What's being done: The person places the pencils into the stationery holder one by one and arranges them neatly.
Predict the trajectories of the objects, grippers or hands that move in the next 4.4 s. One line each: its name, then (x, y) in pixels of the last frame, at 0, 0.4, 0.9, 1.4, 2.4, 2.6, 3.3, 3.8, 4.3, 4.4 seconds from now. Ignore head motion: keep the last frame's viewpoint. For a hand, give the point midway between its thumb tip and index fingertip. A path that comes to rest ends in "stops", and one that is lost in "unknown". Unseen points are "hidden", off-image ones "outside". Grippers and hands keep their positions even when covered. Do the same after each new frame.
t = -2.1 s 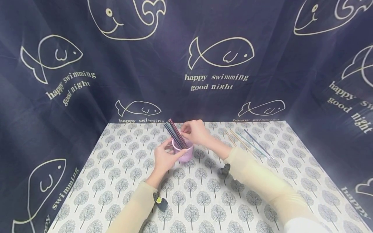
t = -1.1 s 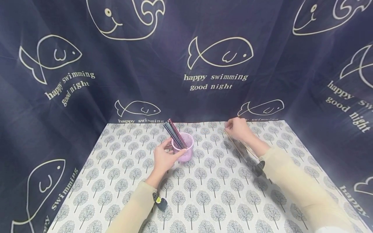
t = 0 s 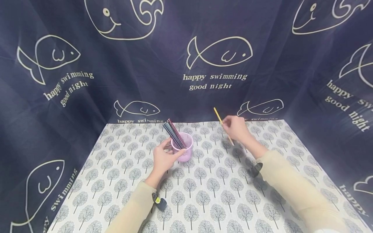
yellow pencil: (223, 125) (198, 115) (179, 131) stops
tan-orange pencil: (245, 144) (245, 144) (245, 144) (245, 144) (245, 144) (241, 140) (237, 137) (237, 131) (214, 108) (208, 109)
right hand: (226, 124) (202, 118) (183, 133) (182, 139) (202, 127) (217, 125) (246, 143) (243, 135) (218, 115) (211, 115)

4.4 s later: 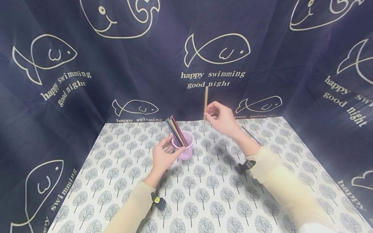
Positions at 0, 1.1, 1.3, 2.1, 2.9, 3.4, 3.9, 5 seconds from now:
tan-orange pencil: (205, 107) (180, 130) stops
right hand: (209, 113) (187, 134) (186, 135) (201, 119) (242, 114) (250, 121) (252, 132) (251, 134)

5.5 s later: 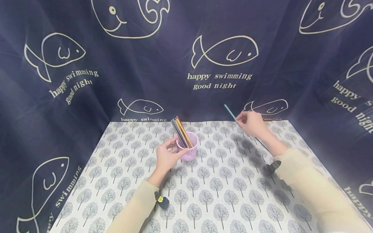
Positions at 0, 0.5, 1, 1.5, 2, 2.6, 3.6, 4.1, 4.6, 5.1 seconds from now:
teal pencil: (236, 119) (221, 111) (201, 112) (186, 129) (182, 132) stops
right hand: (241, 121) (225, 113) (205, 114) (190, 132) (187, 140) (191, 134) (240, 121) (258, 128) (264, 135) (264, 140)

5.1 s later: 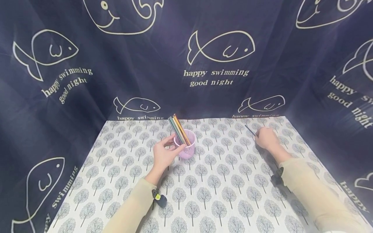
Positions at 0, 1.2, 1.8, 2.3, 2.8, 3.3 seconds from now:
dark blue pencil: (255, 135) (228, 112) (212, 105) (199, 114) (191, 126) (186, 129)
right hand: (262, 137) (232, 112) (216, 107) (203, 115) (194, 125) (190, 130)

